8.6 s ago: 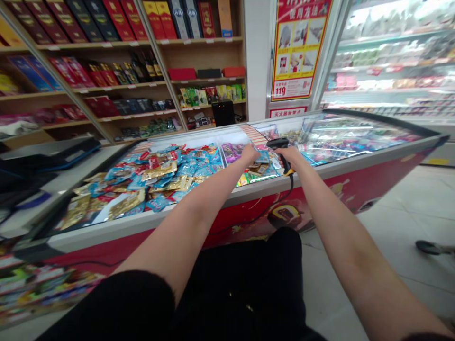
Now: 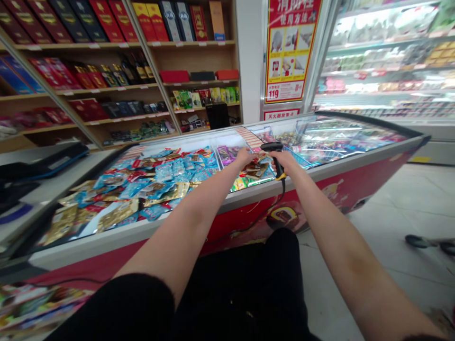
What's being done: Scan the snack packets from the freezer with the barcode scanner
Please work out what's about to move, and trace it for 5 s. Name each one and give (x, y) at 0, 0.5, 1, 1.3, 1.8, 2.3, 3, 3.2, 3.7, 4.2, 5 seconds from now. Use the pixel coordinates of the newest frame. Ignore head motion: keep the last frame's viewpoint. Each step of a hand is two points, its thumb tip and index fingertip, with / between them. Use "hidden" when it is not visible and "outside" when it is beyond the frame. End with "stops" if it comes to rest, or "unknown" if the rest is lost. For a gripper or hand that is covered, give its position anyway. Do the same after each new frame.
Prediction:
black barcode scanner: (274, 152) (258, 157) (225, 166) (216, 168) (218, 168) (218, 166) (221, 159) (221, 159) (220, 161) (224, 160) (272, 149)
red and gold snack packet: (255, 159) (247, 165) hidden hidden hidden hidden hidden hidden hidden hidden hidden
gold snack packet: hidden hidden hidden hidden hidden hidden hidden (204, 168) (205, 165) (206, 164) (252, 157)
left hand: (257, 156)/(251, 151) (239, 164)/(240, 160) (209, 187)/(208, 179) (207, 196)/(204, 184) (208, 197)/(202, 182) (204, 188)/(203, 178) unknown
right hand: (267, 155)/(271, 157) (251, 162)/(254, 163) (220, 172)/(223, 172) (211, 175)/(213, 176) (213, 175)/(215, 175) (213, 173)/(216, 172) (215, 167)/(219, 167) (216, 167)/(219, 167) (216, 169)/(219, 168) (219, 167)/(222, 166) (265, 153)/(268, 154)

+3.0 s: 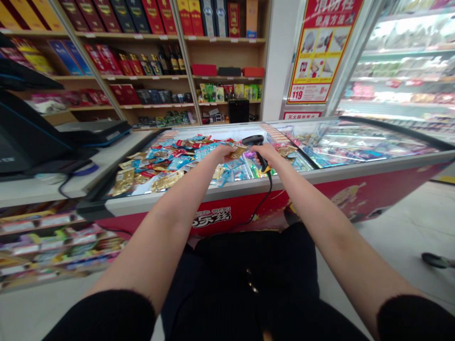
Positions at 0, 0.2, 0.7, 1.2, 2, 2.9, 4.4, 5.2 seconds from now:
black barcode scanner: (257, 145) (257, 145) (256, 146) (258, 146) (301, 143) (263, 150) (253, 150) (258, 149)
gold snack packet: hidden (237, 152) (235, 151) (236, 150) (278, 149) hidden hidden hidden
right hand: (250, 152)/(254, 151) (250, 152)/(254, 151) (250, 153)/(254, 152) (253, 152)/(256, 151) (293, 146)/(297, 147) (257, 155)/(261, 155) (247, 157)/(252, 156) (252, 156)/(257, 154)

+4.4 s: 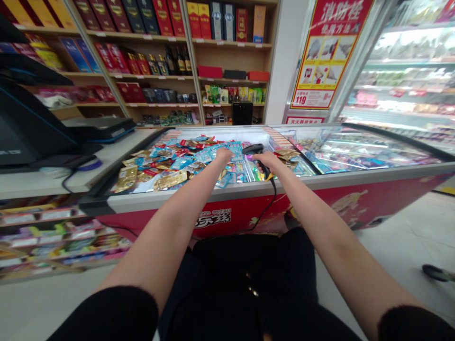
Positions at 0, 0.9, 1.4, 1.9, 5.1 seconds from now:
black barcode scanner: (257, 152) (261, 152) (287, 149) (301, 150) (256, 153)
blue snack packet: (235, 150) (239, 148) (264, 148) (282, 150) hidden
left hand: (235, 157)/(233, 150) (238, 156)/(236, 150) (266, 152)/(261, 149) (277, 154)/(277, 149) (235, 152)/(233, 148)
right hand: (251, 160)/(255, 159) (255, 158)/(260, 157) (280, 154)/(283, 155) (293, 153)/(297, 155) (250, 159)/(254, 159)

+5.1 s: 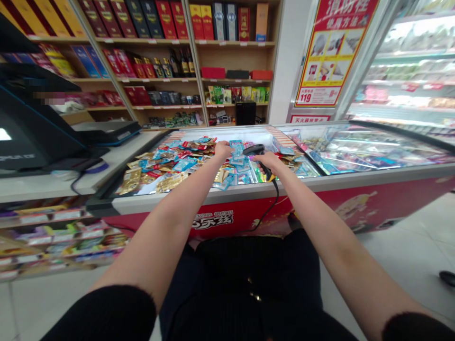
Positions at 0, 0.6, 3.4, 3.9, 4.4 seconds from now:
black barcode scanner: (257, 154) (294, 151) (249, 156) (268, 155) (298, 153)
blue snack packet: (236, 148) (272, 149) hidden hidden hidden
left hand: (237, 153)/(235, 149) (269, 151)/(269, 148) unknown
right hand: (251, 161)/(255, 160) (286, 156)/(290, 156) (244, 163)/(248, 162) (261, 161)/(266, 161) (289, 158)/(295, 159)

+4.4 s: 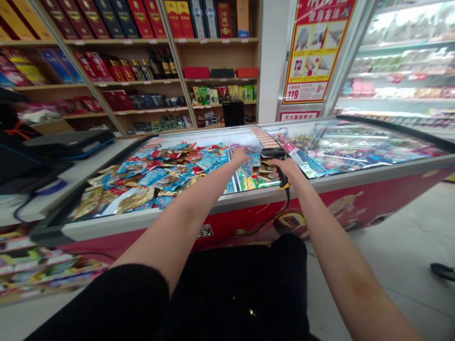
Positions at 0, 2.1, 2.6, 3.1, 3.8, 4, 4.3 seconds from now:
black barcode scanner: (277, 158) (224, 165) (224, 163) (225, 163) (230, 163) (233, 162) (248, 163)
blue snack packet: hidden hidden (208, 157) (211, 155) (213, 153) (220, 154) (230, 156)
right hand: (268, 164)/(274, 165) (221, 173)/(223, 173) (221, 171)/(223, 171) (222, 172)/(224, 172) (226, 170)/(229, 171) (227, 170)/(233, 170) (244, 168)/(247, 170)

